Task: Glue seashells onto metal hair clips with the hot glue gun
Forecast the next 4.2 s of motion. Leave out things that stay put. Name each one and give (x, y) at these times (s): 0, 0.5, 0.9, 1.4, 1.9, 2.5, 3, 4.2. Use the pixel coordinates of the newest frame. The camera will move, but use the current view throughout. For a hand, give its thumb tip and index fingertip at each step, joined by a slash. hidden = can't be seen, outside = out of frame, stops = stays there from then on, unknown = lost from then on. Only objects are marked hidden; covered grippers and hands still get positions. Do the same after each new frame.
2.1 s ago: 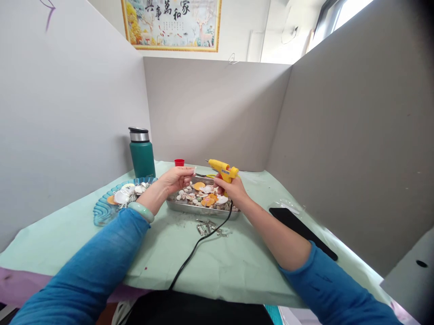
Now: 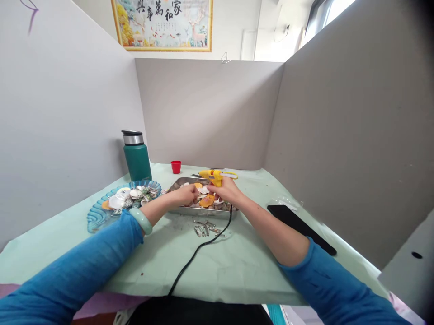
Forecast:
yellow hot glue gun: (214, 176) (211, 171) (215, 170) (220, 169) (223, 168) (224, 167) (226, 177) (237, 161)
right hand: (208, 188)/(208, 187) (203, 183)/(204, 177) (208, 180)/(208, 176) (213, 180)/(213, 176) (215, 179)/(215, 175) (216, 179)/(217, 174) (220, 190)/(223, 188) (226, 167)/(229, 168)

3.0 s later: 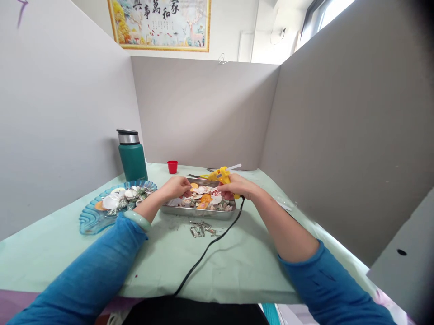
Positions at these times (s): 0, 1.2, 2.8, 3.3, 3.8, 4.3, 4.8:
yellow hot glue gun: (222, 177) (233, 162) (217, 175) (217, 175) (220, 171) stops
left hand: (192, 188)/(190, 190) (226, 204)/(226, 205) (191, 183)/(190, 182) (196, 186)/(196, 185) (206, 186)/(205, 186) (210, 187)/(209, 187) (204, 192)/(206, 191)
right hand: (216, 191)/(219, 188) (223, 167)/(225, 168) (211, 187)/(212, 187) (211, 187)/(212, 186) (214, 182)/(214, 182) stops

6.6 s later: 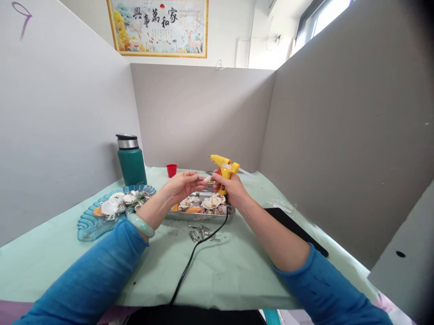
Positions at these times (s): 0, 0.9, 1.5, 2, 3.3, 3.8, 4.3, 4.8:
yellow hot glue gun: (225, 168) (222, 177) (221, 177) (221, 178) (222, 173) (221, 171) (221, 169) (215, 171)
small white seashell: (207, 181) (197, 180) (195, 178) (196, 178) (198, 179) (206, 179) stops
metal hair clip: hidden (194, 175) (191, 172) (192, 172) (194, 173) (202, 177) stops
left hand: (199, 177)/(198, 177) (193, 178)/(193, 175) (192, 176)/(191, 173) (193, 176)/(192, 173) (195, 176)/(194, 174) (203, 178)/(202, 179) (205, 178)/(201, 180) (206, 182)/(202, 183)
right hand: (213, 174)/(215, 172) (215, 184)/(214, 189) (215, 186)/(214, 190) (214, 185)/(213, 189) (214, 180)/(213, 184) (210, 179)/(212, 176) (209, 180)/(211, 176) (206, 182)/(208, 178)

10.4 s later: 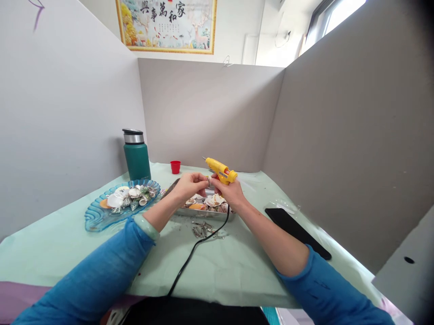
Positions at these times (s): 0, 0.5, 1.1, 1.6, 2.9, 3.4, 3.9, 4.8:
small white seashell: (210, 181) (209, 179) (207, 178) (208, 181) (202, 175) stops
metal hair clip: (208, 181) (207, 180) (205, 179) (206, 181) (200, 173) stops
left hand: (210, 184)/(208, 183) (209, 181)/(209, 180) (206, 180)/(206, 179) (207, 183)/(207, 182) (199, 175)/(202, 175) stops
right hand: (211, 179)/(212, 179) (212, 177)/(212, 178) (211, 177)/(213, 178) (211, 179)/(210, 176) (220, 180)/(215, 190) stops

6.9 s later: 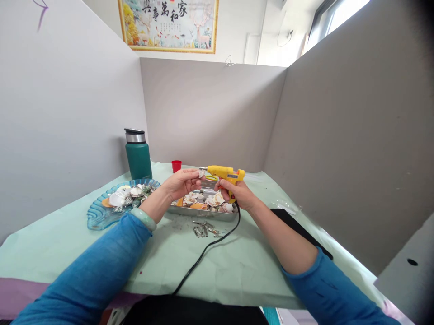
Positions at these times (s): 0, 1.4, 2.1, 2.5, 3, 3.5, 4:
small white seashell: (201, 173) (200, 172) (210, 177) (211, 178) stops
metal hair clip: (199, 172) (198, 172) (208, 177) (209, 178) stops
left hand: (200, 174)/(202, 175) (199, 173)/(201, 174) (209, 179)/(212, 179) (211, 179)/(212, 180) stops
right hand: (220, 181)/(216, 190) (221, 181)/(216, 190) (216, 181)/(215, 175) (215, 179)/(212, 177) stops

